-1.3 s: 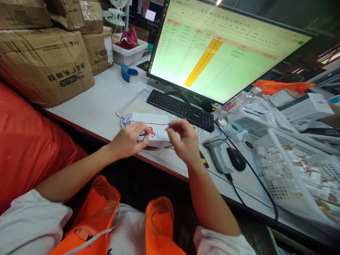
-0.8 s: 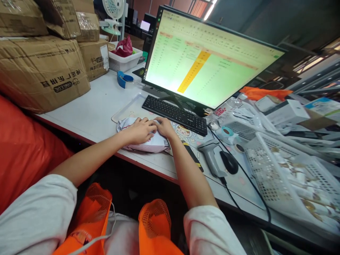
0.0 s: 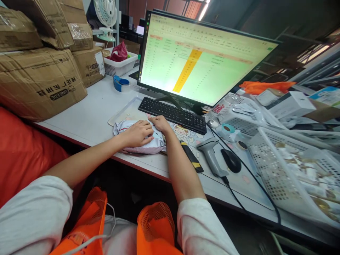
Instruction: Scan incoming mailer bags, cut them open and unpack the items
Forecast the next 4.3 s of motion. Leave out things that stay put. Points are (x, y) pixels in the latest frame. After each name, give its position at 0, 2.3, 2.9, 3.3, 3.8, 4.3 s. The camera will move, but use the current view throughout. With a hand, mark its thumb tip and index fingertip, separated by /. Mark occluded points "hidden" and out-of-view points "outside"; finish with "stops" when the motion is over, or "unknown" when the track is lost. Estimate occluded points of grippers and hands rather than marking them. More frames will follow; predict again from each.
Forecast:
grey barcode scanner: (212, 154) (212, 154) (187, 160) (181, 153) (214, 153) (217, 153)
left hand: (153, 138)/(149, 136) (142, 135)/(138, 127) (141, 135)/(138, 128) (141, 136)/(138, 128) (141, 134)/(138, 128) (140, 133)/(138, 127)

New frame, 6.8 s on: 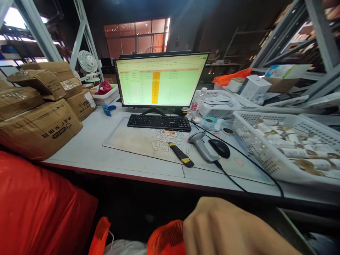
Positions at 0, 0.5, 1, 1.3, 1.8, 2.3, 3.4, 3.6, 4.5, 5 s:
grey barcode scanner: (203, 146) (203, 146) (203, 146) (201, 143) (195, 131) (191, 137) (202, 147) stops
white mailer bag with QR codes: hidden hidden hidden (108, 133) (119, 145) (121, 146) (117, 150) (118, 149) (126, 153) (131, 156)
black and yellow utility knife: (181, 154) (181, 154) (181, 154) (181, 154) (181, 154) (181, 154) (181, 154) (181, 154) (179, 153) (143, 147)

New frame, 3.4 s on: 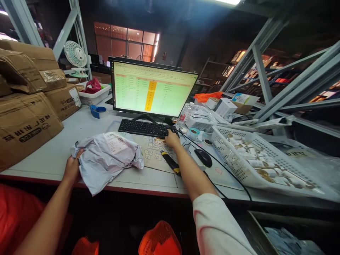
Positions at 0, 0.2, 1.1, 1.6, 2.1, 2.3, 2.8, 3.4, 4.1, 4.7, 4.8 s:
white mailer bag with QR codes: (107, 159) (109, 158) (119, 163) (125, 166) (127, 167) (124, 170) (130, 171) (128, 172) (127, 173) stops
black and yellow utility knife: (171, 162) (171, 162) (170, 162) (148, 159) (167, 136) (182, 141) (171, 170) stops
right hand: (165, 139)/(166, 133) (166, 138)/(166, 136) (174, 169)/(172, 161) (153, 160)/(149, 157) (169, 134)/(171, 136) (182, 142)/(181, 141) (153, 161)/(149, 155) (127, 166)/(126, 160) (125, 167)/(123, 162) stops

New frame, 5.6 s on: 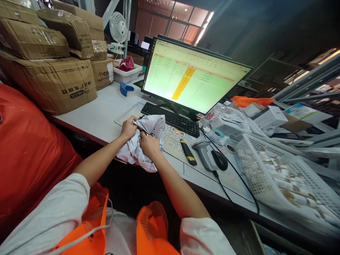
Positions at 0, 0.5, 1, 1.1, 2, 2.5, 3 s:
black and yellow utility knife: (188, 152) (187, 147) (161, 145) (157, 142) (183, 145) (188, 151) (188, 151)
left hand: (135, 126)/(137, 123) (149, 147)/(151, 134) (150, 163)/(153, 162) (150, 164)/(153, 162) (145, 134)/(144, 121) (139, 128)/(140, 124) (137, 125)/(139, 126)
right hand: (143, 138)/(142, 135) (186, 150)/(190, 145) (165, 148)/(160, 143) (160, 146)/(155, 142) (186, 145)/(183, 140) (147, 135)/(144, 132) (146, 134)/(143, 133)

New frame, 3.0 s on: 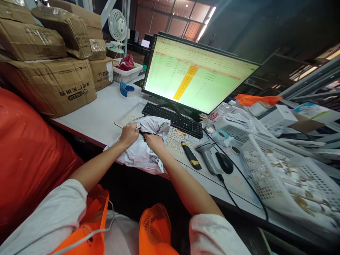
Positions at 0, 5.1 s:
left hand: (137, 128)/(139, 129) (143, 122)/(143, 115)
right hand: (146, 137)/(143, 136) (235, 185)/(229, 177)

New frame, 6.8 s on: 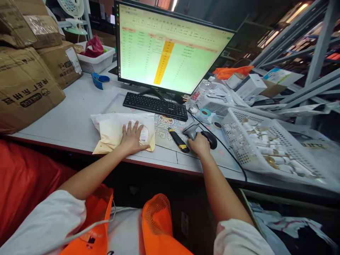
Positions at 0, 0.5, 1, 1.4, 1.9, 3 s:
grey barcode scanner: (192, 134) (175, 139) (162, 144) (171, 135) (199, 133) (206, 141)
left hand: (148, 146)/(142, 126) (141, 146)/(140, 136) (135, 151)/(136, 143) (134, 151)/(137, 144) (127, 144)/(129, 143) (179, 160)/(176, 158)
right hand: (189, 139)/(196, 136) (178, 148)/(178, 149) (166, 153)/(170, 154) (173, 143)/(176, 144) (195, 133)/(200, 131) (154, 111)/(157, 105)

